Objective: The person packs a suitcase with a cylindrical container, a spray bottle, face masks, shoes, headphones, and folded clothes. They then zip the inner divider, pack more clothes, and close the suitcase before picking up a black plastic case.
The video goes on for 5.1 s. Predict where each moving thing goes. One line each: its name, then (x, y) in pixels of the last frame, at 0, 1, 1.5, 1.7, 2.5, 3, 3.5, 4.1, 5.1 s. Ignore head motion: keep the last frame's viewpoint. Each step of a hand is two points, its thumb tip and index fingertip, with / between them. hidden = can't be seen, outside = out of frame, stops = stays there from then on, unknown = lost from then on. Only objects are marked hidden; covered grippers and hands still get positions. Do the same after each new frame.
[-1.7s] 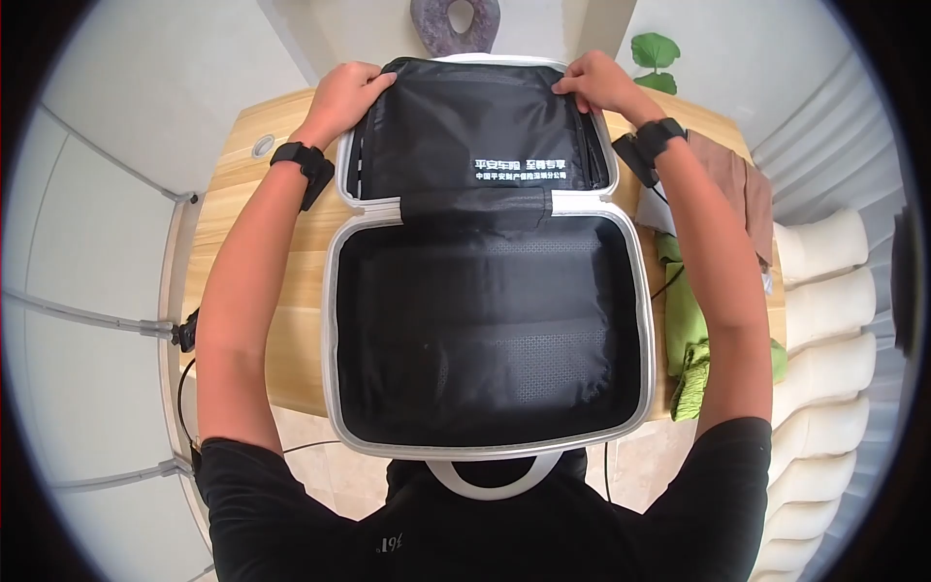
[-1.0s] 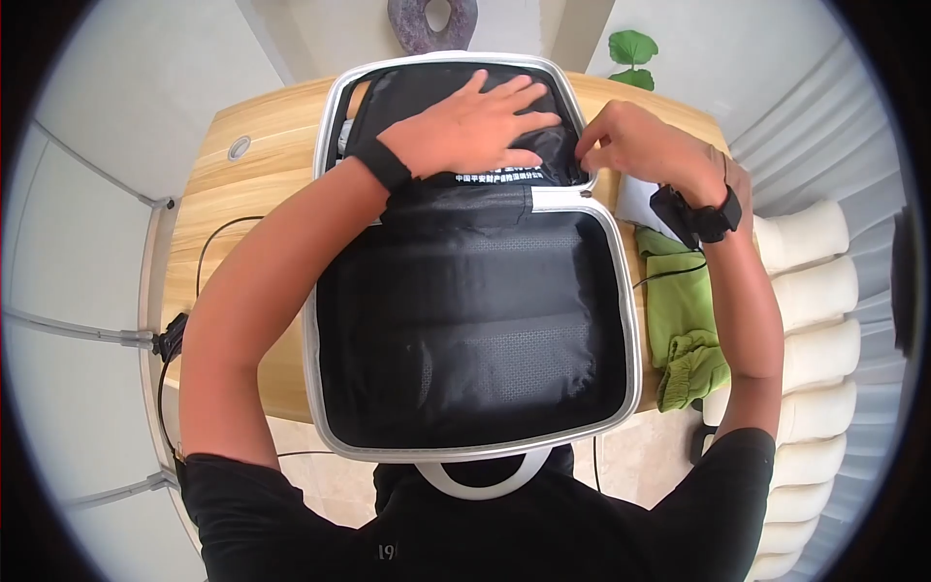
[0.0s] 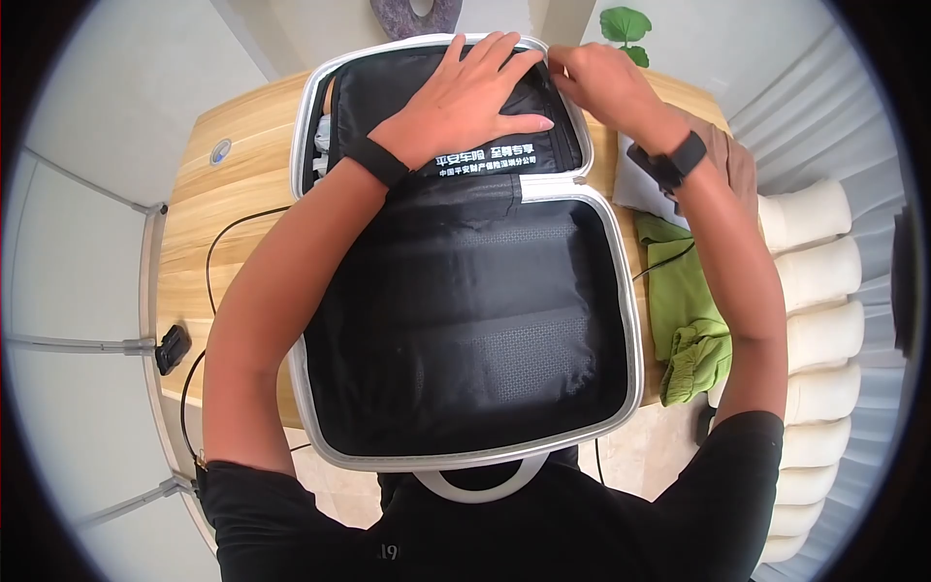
white suitcase with black lining: (460, 276) (460, 276) (460, 276) (460, 276) (460, 276) (462, 276) (463, 244) (442, 224) (460, 236)
lime green ribbed pants: (697, 359) (697, 359) (697, 359) (697, 359) (697, 359) (697, 359) (697, 359) (761, 305) (805, 303)
left hand: (540, 122)/(535, 52) (525, 144)/(510, 91) (523, 136)/(511, 85) (492, 163)/(482, 112) (300, 326)/(272, 266) (392, 456)/(363, 412) (362, 398)/(351, 376) (328, 345)/(329, 337) outside
right hand: (560, 76)/(565, 75) (499, 28)/(503, 37) (348, 44)/(334, 44) (320, 45)/(300, 46) (295, 220)/(273, 219) (373, 551)/(344, 535) (495, 476)/(484, 431) (772, 321)/(774, 298) (837, 268)/(830, 263)

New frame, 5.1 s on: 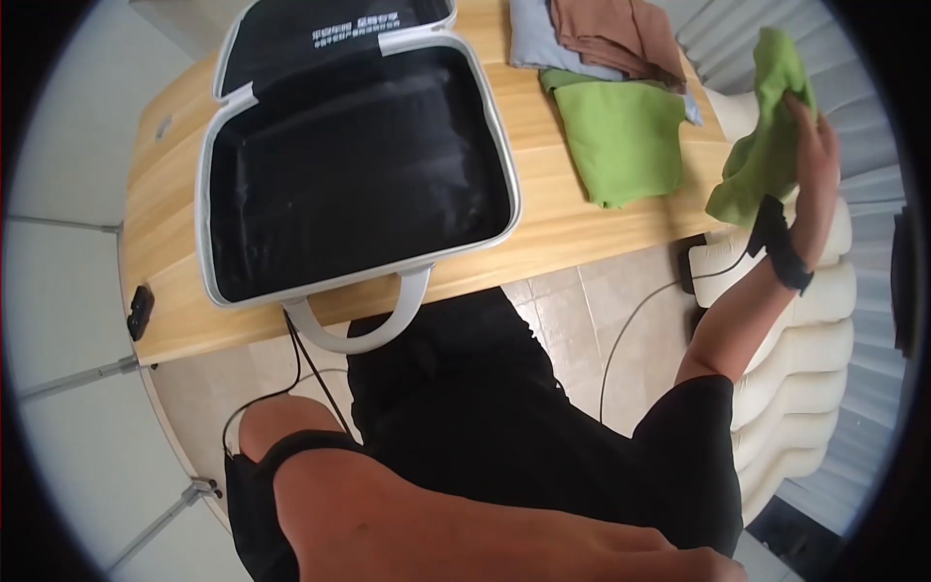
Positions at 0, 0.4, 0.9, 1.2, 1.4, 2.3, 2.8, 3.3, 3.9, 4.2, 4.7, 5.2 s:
lime green ribbed pants: (764, 138) (694, 148) (694, 181) (694, 181) (694, 181) (694, 181) (694, 181) (694, 181) (709, 160) (691, 108) (358, 213) (367, 240)
lime green folded top: (623, 141) (623, 141) (616, 146) (628, 129) (670, 66) (292, 182) (308, 177) (329, 166) stops
left hand: outside/(658, 527) (210, 567)/(569, 508) (384, 535)/(346, 405) (144, 309)/(176, 343) (170, 263)/(188, 298) (235, 270)/(212, 239) (239, 277)/(223, 250) (258, 225)/(244, 164) (472, 155)/(512, 53) (576, 101)/(678, 6) (312, 239)/(329, 189) (290, 274)/(293, 235)
right hand: (791, 97)/(784, 100) (695, 115)/(718, 121) (624, 113)/(595, 70) (653, 104)/(634, 72) (721, 53)/(710, 16) (293, 200)/(248, 132) (316, 206)/(283, 125) (637, 56)/(649, 6) (708, 171)/(712, 163) (699, 139)/(676, 99) (432, 198)/(384, 167) (438, 215)/(416, 188)

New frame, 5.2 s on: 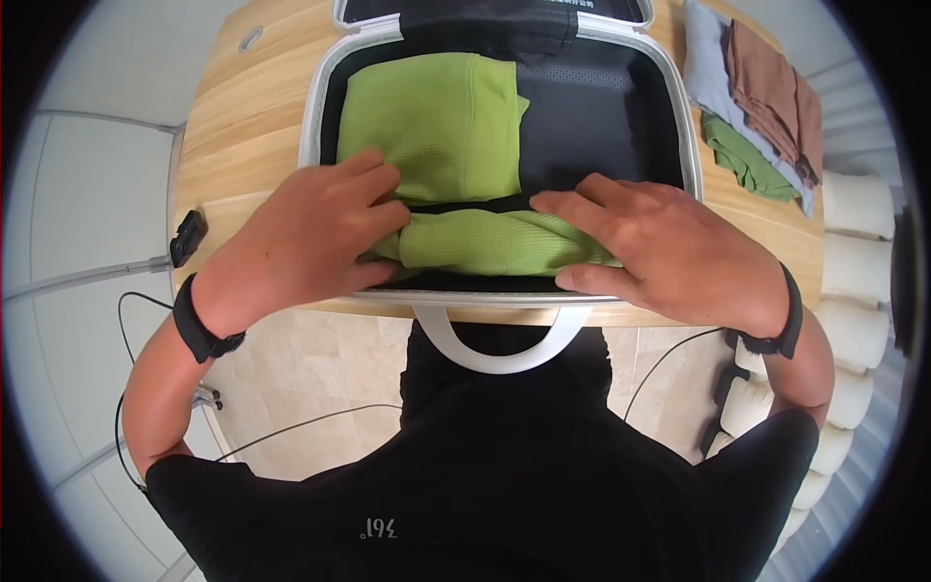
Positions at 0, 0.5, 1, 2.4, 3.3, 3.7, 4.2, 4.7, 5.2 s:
brown folded garment: (775, 95) (775, 95) (766, 95) (593, 141) (583, 129) (609, 134) (618, 136) stops
brown folded garment: hidden hidden hidden (779, 97) (779, 97) (780, 91) (781, 84) (598, 111) (605, 141)
left hand: (379, 263)/(396, 221) (372, 287)/(387, 226) (427, 211)/(429, 123) (544, 137)/(583, 69) (520, 187)/(556, 98) (518, 187)/(556, 91) (514, 130)/(550, 29) (472, 12)/(480, 5) (557, 143)/(591, 72)
right hand: (590, 258)/(569, 211) (627, 265)/(594, 210) (796, 87)/(789, 56) (626, 124)/(623, 63) (620, 194)/(625, 103) (771, 54)/(761, 40) (815, 75)/(812, 64) (671, 50)/(677, 62) (607, 72)/(609, 60)

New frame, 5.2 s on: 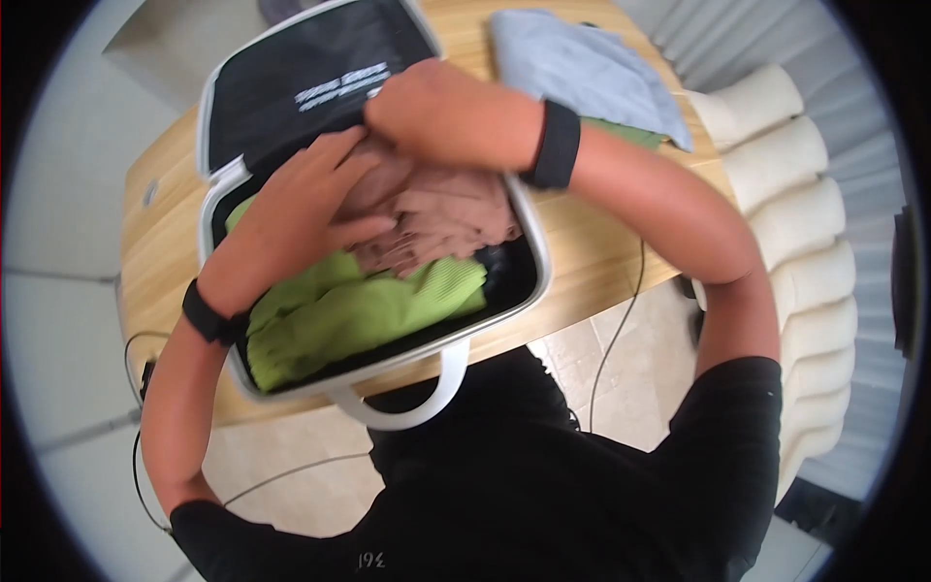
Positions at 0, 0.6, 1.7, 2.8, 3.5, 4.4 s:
brown folded garment: (425, 196) (417, 194) (404, 197) (417, 178) (433, 174) (433, 174)
light blue folded garment: (585, 76) (585, 76) (585, 76) (585, 73) (594, 73) (607, 172)
left hand: (378, 222)/(380, 150) (390, 224)/(400, 152) (381, 252)/(381, 173) (464, 268)/(472, 162) (438, 286)/(440, 154) (652, 361)/(684, 256)
right hand: (402, 138)/(401, 125) (457, 189)/(444, 153) (463, 218)/(485, 181) (515, 111)/(527, 49) (533, 54)/(547, 55) (711, 93)/(675, 82)

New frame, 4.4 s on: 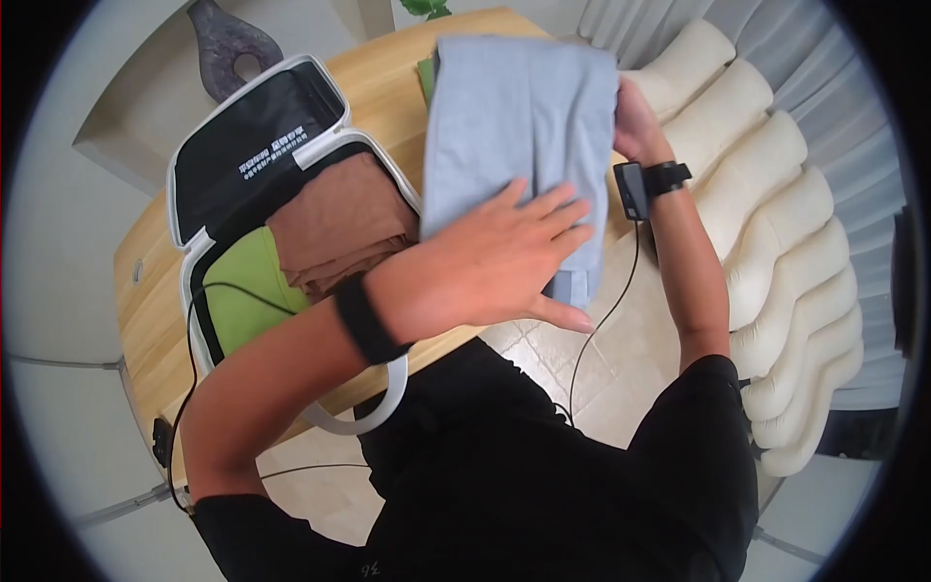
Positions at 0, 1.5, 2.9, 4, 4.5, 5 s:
light blue folded garment: (516, 167) (529, 216) hidden (214, 316) (226, 319) (233, 315)
left hand: (577, 325)/(587, 218) (509, 235)/(478, 199) unknown
right hand: (596, 60)/(562, 64) (563, 197)/(558, 145) unknown

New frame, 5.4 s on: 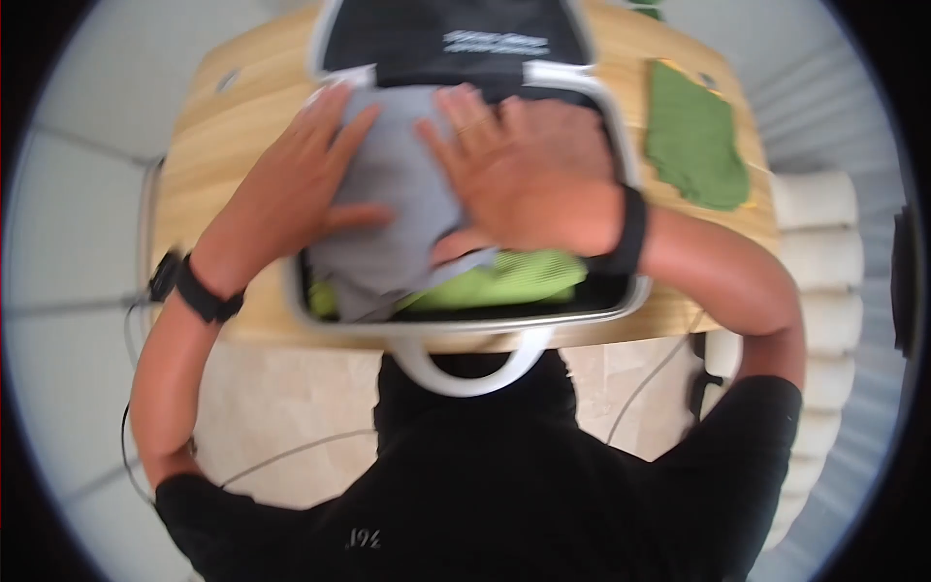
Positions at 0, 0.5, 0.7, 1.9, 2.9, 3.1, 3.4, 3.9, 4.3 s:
light blue folded garment: (400, 196) (433, 198) (429, 197) (460, 243) stops
dark green folded T-shirt: (694, 134) (694, 134) (694, 134) (691, 140) (823, 147) (808, 152) (599, 148) (533, 188) (541, 191)
left hand: (368, 215)/(377, 108) (383, 247)/(395, 129) (382, 242)/(387, 124) (528, 198)/(567, 87) (638, 153)/(675, 119) (772, 101)/(726, 74) outside/(428, 64) (489, 37)/(509, 108) (479, 49)/(505, 70)
right hand: (440, 240)/(432, 116) (451, 241)/(442, 119) (523, 176)/(509, 85) (731, 127)/(739, 117) unknown

